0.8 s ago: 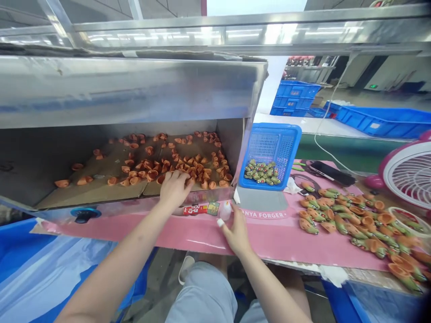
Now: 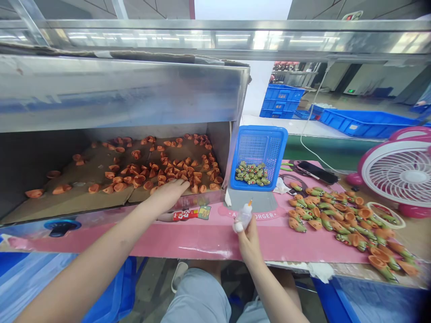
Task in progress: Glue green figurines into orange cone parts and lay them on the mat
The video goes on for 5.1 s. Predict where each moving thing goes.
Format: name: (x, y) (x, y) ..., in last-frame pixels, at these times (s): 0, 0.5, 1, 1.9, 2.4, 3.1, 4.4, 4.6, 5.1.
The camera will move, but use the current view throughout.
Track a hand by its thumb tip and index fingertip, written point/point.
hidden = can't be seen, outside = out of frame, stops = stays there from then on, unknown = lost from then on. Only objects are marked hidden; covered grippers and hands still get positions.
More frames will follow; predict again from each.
clear plastic glue bottle: (244, 216) (285, 243) (308, 271) outside outside outside outside outside outside
orange cone part: hidden hidden (188, 190) (247, 283) (247, 285) (247, 284) (242, 280) stops
left hand: (179, 191)/(188, 191) (178, 181)/(181, 178) (190, 195)/(191, 190) (251, 277)/(246, 273) (251, 279)/(247, 275) (250, 279)/(247, 276) (245, 275)/(241, 273) stops
right hand: (238, 221)/(240, 215) (284, 249)/(282, 241) (307, 277)/(312, 264) outside/(315, 318) outside/(309, 317) outside/(300, 311) outside/(299, 310) stops

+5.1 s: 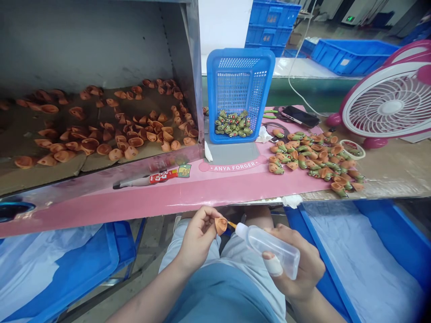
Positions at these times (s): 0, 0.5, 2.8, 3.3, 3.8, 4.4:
clear plastic glue bottle: (269, 249) (270, 249) (214, 169) stops
orange cone part: (221, 225) (219, 223) hidden hidden (201, 231) (210, 229)
handful of green figurines: hidden hidden (239, 125) (234, 147) (237, 157) (237, 157)
right hand: (265, 253)/(269, 236) (265, 252)/(270, 236) (231, 127)/(234, 121) (244, 158)/(239, 145) (249, 160)/(251, 152) (258, 157)/(254, 150)

